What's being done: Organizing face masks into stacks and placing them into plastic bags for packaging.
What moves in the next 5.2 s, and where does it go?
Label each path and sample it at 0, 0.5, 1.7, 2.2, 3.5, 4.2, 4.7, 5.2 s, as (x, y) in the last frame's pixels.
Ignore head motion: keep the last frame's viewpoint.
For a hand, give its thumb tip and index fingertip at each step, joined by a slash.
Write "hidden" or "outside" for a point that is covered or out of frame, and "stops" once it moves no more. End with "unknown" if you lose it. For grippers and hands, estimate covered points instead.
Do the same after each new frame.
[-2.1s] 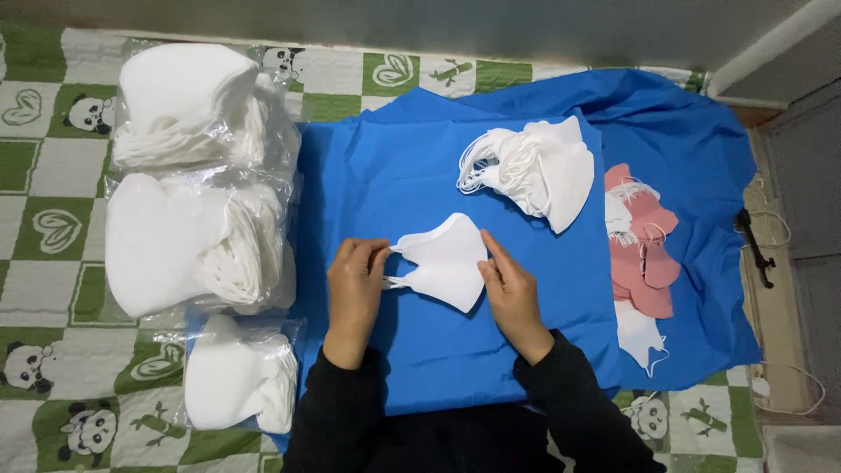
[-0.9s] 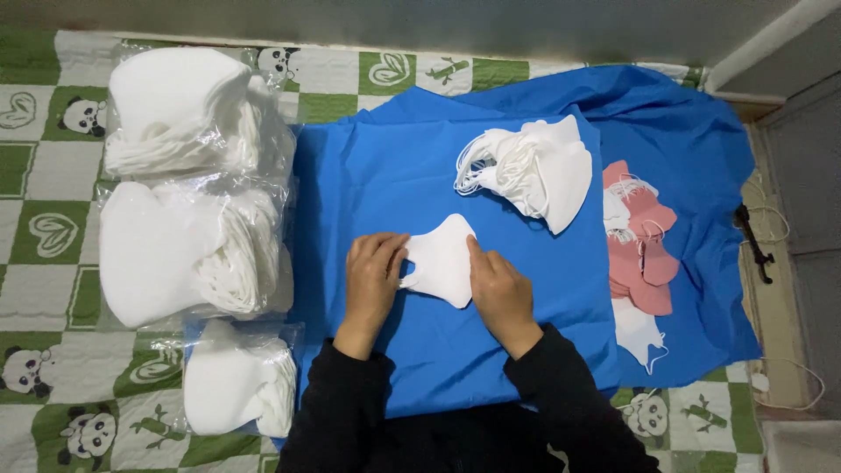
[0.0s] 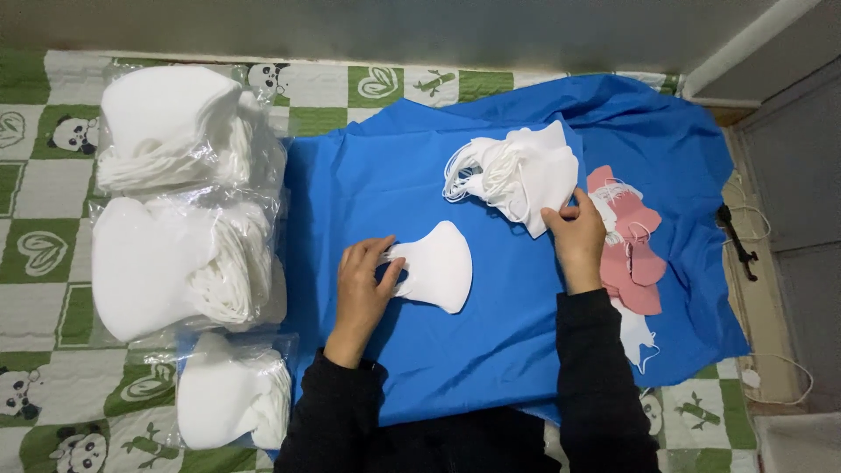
white face mask: (548, 180) (547, 189) (429, 269) (432, 268) (439, 267) hidden hidden hidden
white face mask: hidden hidden (542, 186) (542, 186) (551, 183) (462, 268) (442, 267) (437, 267)
left hand: (405, 261)/(395, 239) (405, 262)/(392, 236) (377, 263)/(381, 250) (380, 263)/(380, 250) (399, 265)/(377, 239) (445, 310)/(402, 229) (376, 259)/(378, 243) (381, 269)/(383, 244)
right hand: (543, 212)/(575, 193) (563, 211)/(573, 202) (465, 270)/(458, 242) (467, 270)/(454, 250) (558, 205)/(574, 194) (503, 277)/(501, 270) (473, 276)/(481, 243) (463, 279)/(453, 252)

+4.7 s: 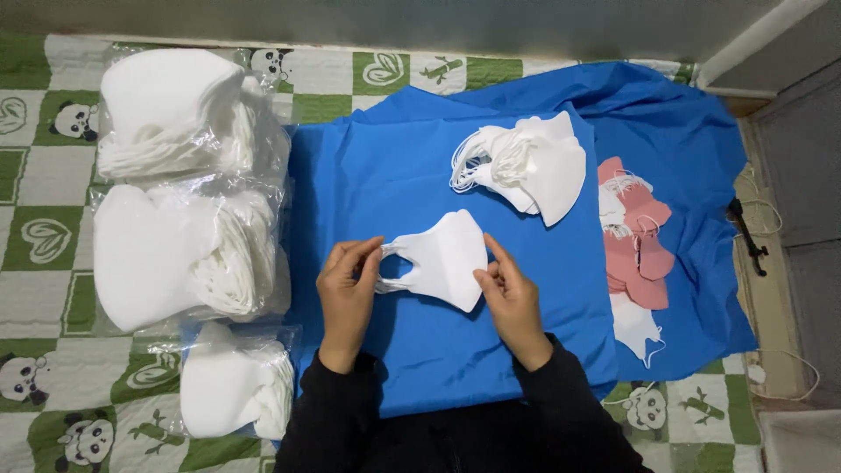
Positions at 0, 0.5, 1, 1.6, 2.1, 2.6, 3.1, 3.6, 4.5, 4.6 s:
white face mask: (555, 177) (555, 177) (555, 177) (555, 177) (562, 174) (563, 175) (568, 199) (455, 262) (436, 263) (437, 262)
left hand: (379, 251)/(381, 236) (385, 262)/(387, 237) (386, 264)/(385, 242) (394, 261)/(384, 237) (394, 262)/(383, 238) (396, 263)/(384, 239) (414, 262)/(386, 216) (379, 254)/(376, 235) (373, 274)/(388, 248) (372, 273)/(388, 246)
right hand: (478, 270)/(487, 237) (467, 273)/(458, 246) (495, 259)/(498, 236) (555, 195)/(602, 171) (564, 198)/(607, 167) (577, 193)/(601, 170) (602, 203)/(604, 204) (499, 265)/(503, 236) (465, 272)/(465, 239) (465, 271)/(463, 240)

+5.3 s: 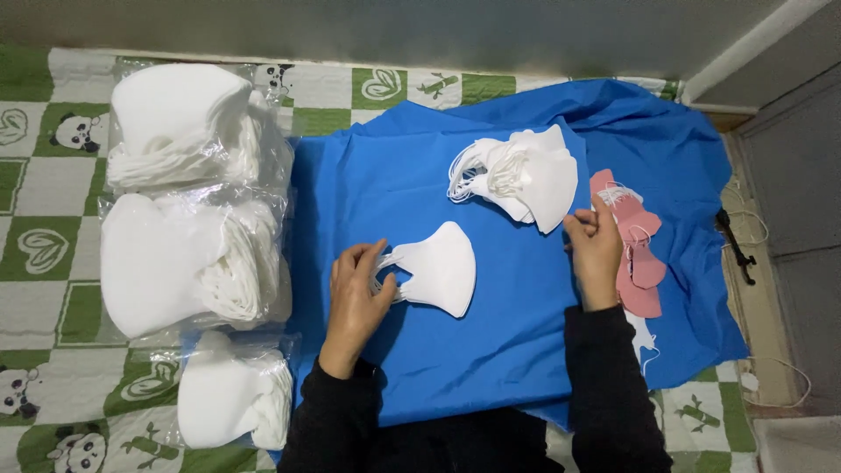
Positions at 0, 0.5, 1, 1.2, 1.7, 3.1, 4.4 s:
white face mask: (547, 187) (550, 182) (563, 183) (555, 205) (455, 265) (436, 267) (440, 268)
left hand: (393, 281)/(386, 243) (397, 276)/(384, 246) (401, 269)/(379, 236) (396, 265)/(383, 232) (377, 260)/(377, 243) (377, 277)/(380, 263) (395, 271)/(376, 244)
right hand: (567, 216)/(596, 199) (549, 206)/(582, 184) (590, 198)/(597, 185) (586, 214)/(593, 205) (498, 273)/(504, 243) (465, 273)/(455, 252) (550, 210)/(573, 189)

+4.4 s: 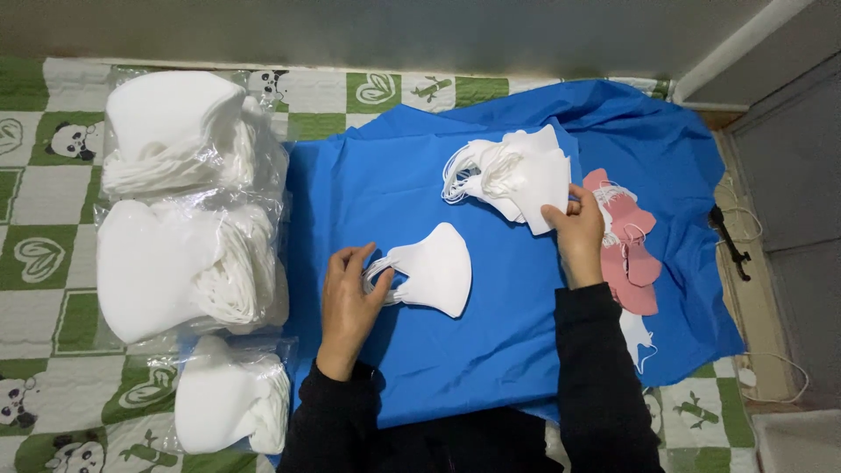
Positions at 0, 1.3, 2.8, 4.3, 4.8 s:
white face mask: (541, 184) (429, 272) (434, 271) (434, 271) hidden
white face mask: hidden (540, 185) (540, 185) (560, 190) (455, 275)
left hand: (392, 274)/(373, 247) (372, 267)/(375, 256) (392, 269)/(375, 235) (389, 268)/(376, 241) (419, 290)/(403, 247)
right hand: (544, 212)/(566, 190) (464, 274)/(461, 245) (541, 207)/(586, 186) (564, 205)/(579, 193) (471, 288)/(507, 228)

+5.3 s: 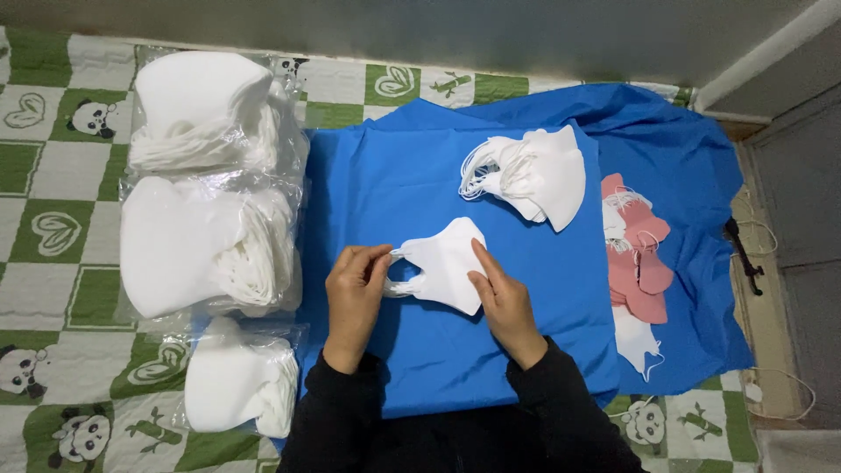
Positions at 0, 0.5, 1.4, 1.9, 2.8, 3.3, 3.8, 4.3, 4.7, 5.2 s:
white face mask: (556, 184) (556, 184) (556, 184) (559, 179) (568, 202) (463, 267) (445, 264) (446, 265) stops
left hand: (389, 259)/(391, 249) (387, 263)/(391, 250) (402, 264)/(383, 239) (403, 265)/(384, 240) (413, 259)/(394, 225) (399, 262)/(397, 239) (393, 264)/(394, 249) (383, 269)/(394, 249) (400, 267)/(392, 243) (401, 269)/(390, 244)
right hand: (472, 272)/(474, 237) (465, 275)/(466, 244) (563, 199)/(601, 180) (554, 197)/(598, 168) (580, 214)/(589, 208) (501, 274)/(500, 251) (472, 270)/(474, 234) (473, 272)/(467, 246) (552, 221)/(561, 201) (552, 193)/(595, 171)

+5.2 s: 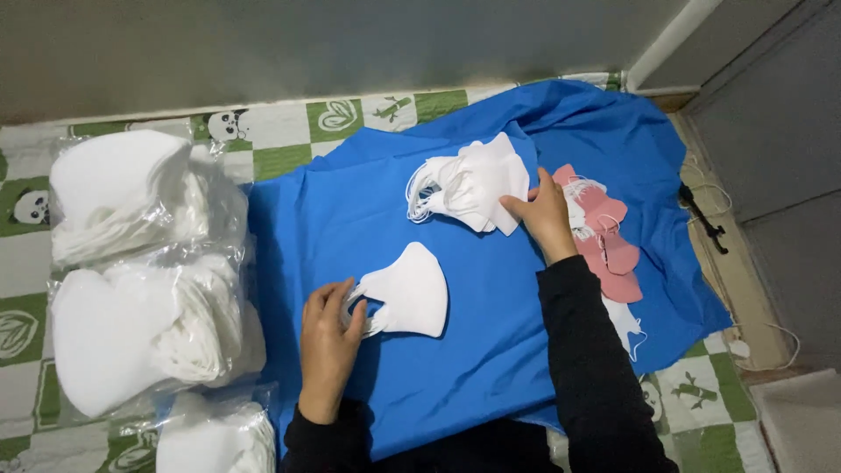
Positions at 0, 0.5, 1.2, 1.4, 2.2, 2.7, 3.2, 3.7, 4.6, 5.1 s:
white face mask: (501, 188) (530, 219) (419, 290) (415, 291) (411, 293) (413, 294) (413, 294) (413, 294) (413, 294) hidden
white face mask: hidden hidden (502, 189) (502, 189) (502, 189) (502, 189) (502, 189) (498, 191) (483, 279) (414, 297)
left hand: (365, 307)/(350, 283) (377, 308)/(351, 277) (363, 303)/(360, 284) (361, 304)/(361, 285) (360, 304)/(360, 283) (374, 302)/(351, 271) (380, 302)/(352, 267) (381, 308)/(356, 273) (393, 325)/(355, 267) (360, 303)/(360, 286)
right hand: (505, 201)/(544, 172) (547, 234)/(558, 226) (446, 294)/(450, 252) (440, 295)/(446, 254) (439, 292)/(429, 269) (528, 206)/(548, 185) (503, 205)/(539, 170) (506, 208)/(534, 151) (504, 283)/(515, 236) (440, 284)/(442, 248)

